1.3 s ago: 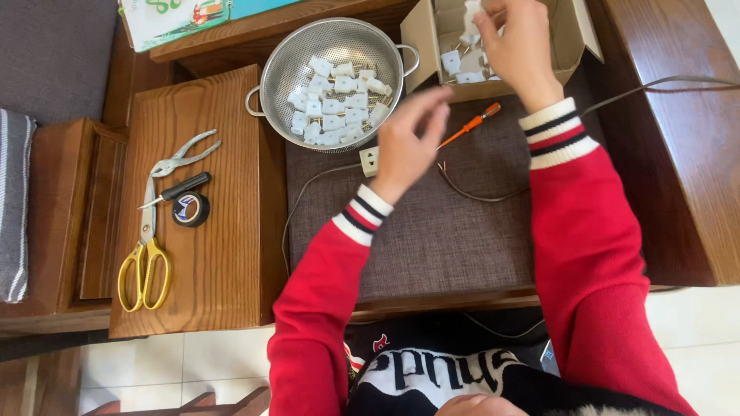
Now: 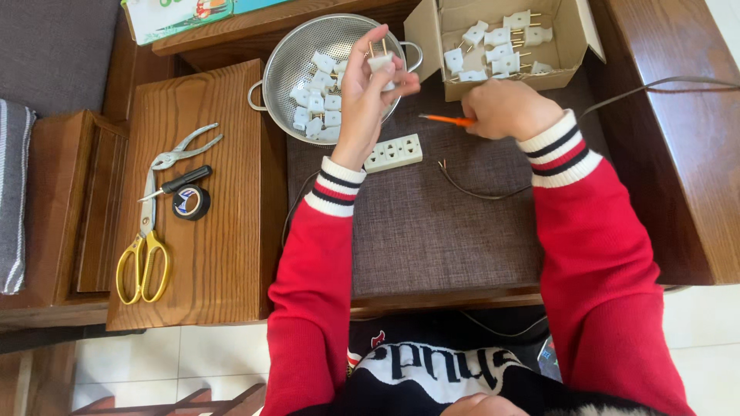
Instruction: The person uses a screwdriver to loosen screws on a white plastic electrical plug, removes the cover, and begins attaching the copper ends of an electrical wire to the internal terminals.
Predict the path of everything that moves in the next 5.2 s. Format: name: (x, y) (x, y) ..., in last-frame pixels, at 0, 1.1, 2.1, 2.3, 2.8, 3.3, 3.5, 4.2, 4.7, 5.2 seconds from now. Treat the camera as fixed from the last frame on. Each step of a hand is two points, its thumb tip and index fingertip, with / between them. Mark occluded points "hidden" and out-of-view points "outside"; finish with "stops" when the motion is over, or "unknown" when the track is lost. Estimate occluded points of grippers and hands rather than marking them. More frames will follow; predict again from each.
white two-pin plug: (382, 67) (326, 376) (362, 49) (389, 60) (405, 59) (407, 52) (385, 24) (378, 18) (393, 22) (407, 48)
orange screwdriver: (460, 121) (429, 89) (500, 26) (476, 22) (467, 29) (443, 99) (444, 227) (552, 199) (589, 13) (463, 39)
left hand: (399, 66)/(387, 31) (311, 351)/(345, 351) (366, 39)/(372, 25) (398, 55)/(399, 26) (405, 60)/(410, 33) (404, 57)/(410, 29) (383, 29)/(390, 4) (367, 7)/(375, 3) (383, 14)/outside (400, 46)/(402, 15)
right hand: (466, 129)/(476, 121) (438, 103)/(446, 94) (481, 8)/(474, 27) (482, 19)/(473, 27) (483, 13)/(481, 23) (462, 115)/(463, 111) (449, 262)/(479, 245) (541, 220)/(599, 216) (600, 31)/(591, 27) (472, 33)/(490, 27)

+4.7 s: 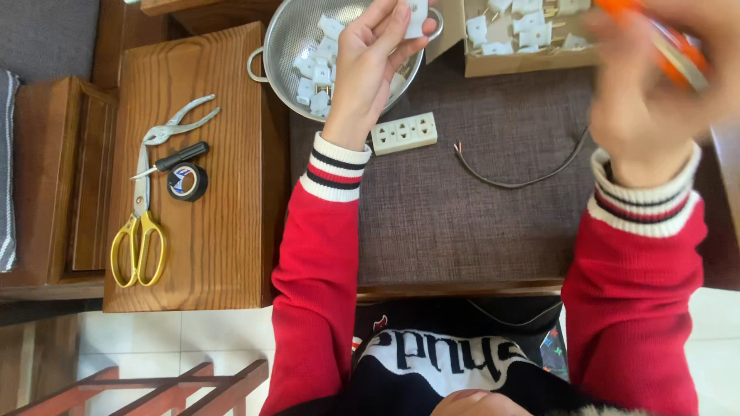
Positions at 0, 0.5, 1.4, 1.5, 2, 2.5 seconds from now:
white two-pin plug: (416, 16) (429, 44) (423, 39) (424, 39) (429, 42) (434, 46)
orange screwdriver: (630, 14) (492, 37) (484, 46) (483, 47) (486, 48) (492, 49)
left hand: (407, 8)/outside (422, 42)/(425, 9) (418, 43)/(416, 15) (418, 43)/(417, 15) (425, 48)/(422, 21) (430, 54)/(427, 26)
right hand: (640, 33)/(628, 29) (499, 30)/(519, 25) (483, 44)/(498, 42) (480, 47)/(495, 42) (484, 47)/(500, 40) (491, 47)/(510, 44)

